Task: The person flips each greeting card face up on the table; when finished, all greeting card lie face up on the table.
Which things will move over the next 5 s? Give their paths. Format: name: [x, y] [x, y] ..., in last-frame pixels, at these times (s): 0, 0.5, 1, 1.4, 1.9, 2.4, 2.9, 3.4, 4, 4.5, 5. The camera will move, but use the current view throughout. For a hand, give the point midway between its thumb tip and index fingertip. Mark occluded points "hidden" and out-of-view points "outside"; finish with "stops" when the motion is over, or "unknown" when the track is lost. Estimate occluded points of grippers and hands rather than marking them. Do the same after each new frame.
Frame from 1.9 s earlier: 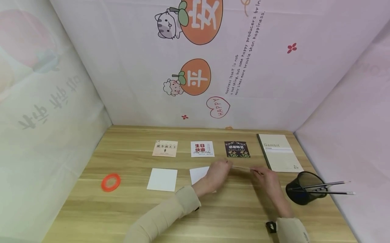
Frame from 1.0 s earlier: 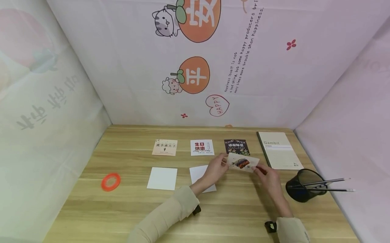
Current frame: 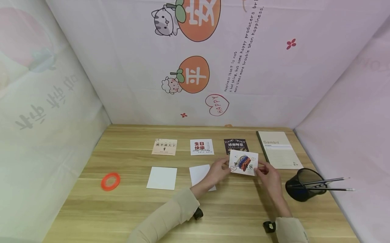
white greeting card with colorful cake picture: [243, 163] [243, 165] [243, 170] [243, 172] stops
left hand: [234, 163] [235, 166] [236, 172] [238, 176] [235, 174] [218, 177] [203, 182] [202, 183] [204, 183] stops
right hand: [261, 165] [261, 166] [261, 169] [261, 173] [260, 173] [254, 170] [232, 172] [215, 170] [208, 169] stops

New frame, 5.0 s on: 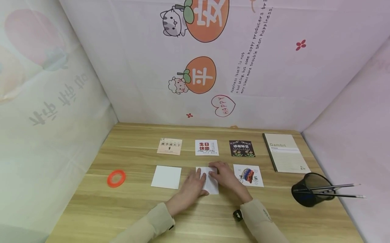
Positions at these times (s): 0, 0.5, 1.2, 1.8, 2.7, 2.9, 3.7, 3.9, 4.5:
white greeting card with red Chinese calligraphy: [208, 181] [208, 184] [210, 177] [207, 171] [209, 173] [209, 169] [208, 167] [209, 170] [211, 180]
left hand: [211, 184] [211, 189] [204, 185] [200, 173] [201, 172] [200, 168] [210, 176] [210, 181] [203, 178]
right hand: [213, 169] [216, 170] [223, 171] [222, 170] [224, 171] [224, 171] [220, 174] [221, 172] [225, 173]

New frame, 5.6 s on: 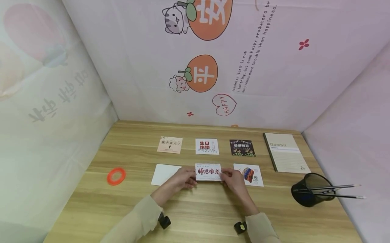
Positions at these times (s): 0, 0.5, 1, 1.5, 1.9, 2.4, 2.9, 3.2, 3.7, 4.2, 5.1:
left hand: [201, 173] [195, 172] [179, 172] [167, 180] [167, 178] [168, 176] [168, 178] [167, 179] [165, 175] [161, 173] [160, 168]
right hand: [225, 173] [225, 174] [215, 174] [195, 173] [181, 172] [179, 170] [181, 169] [185, 169] [183, 175] [184, 173] [184, 172]

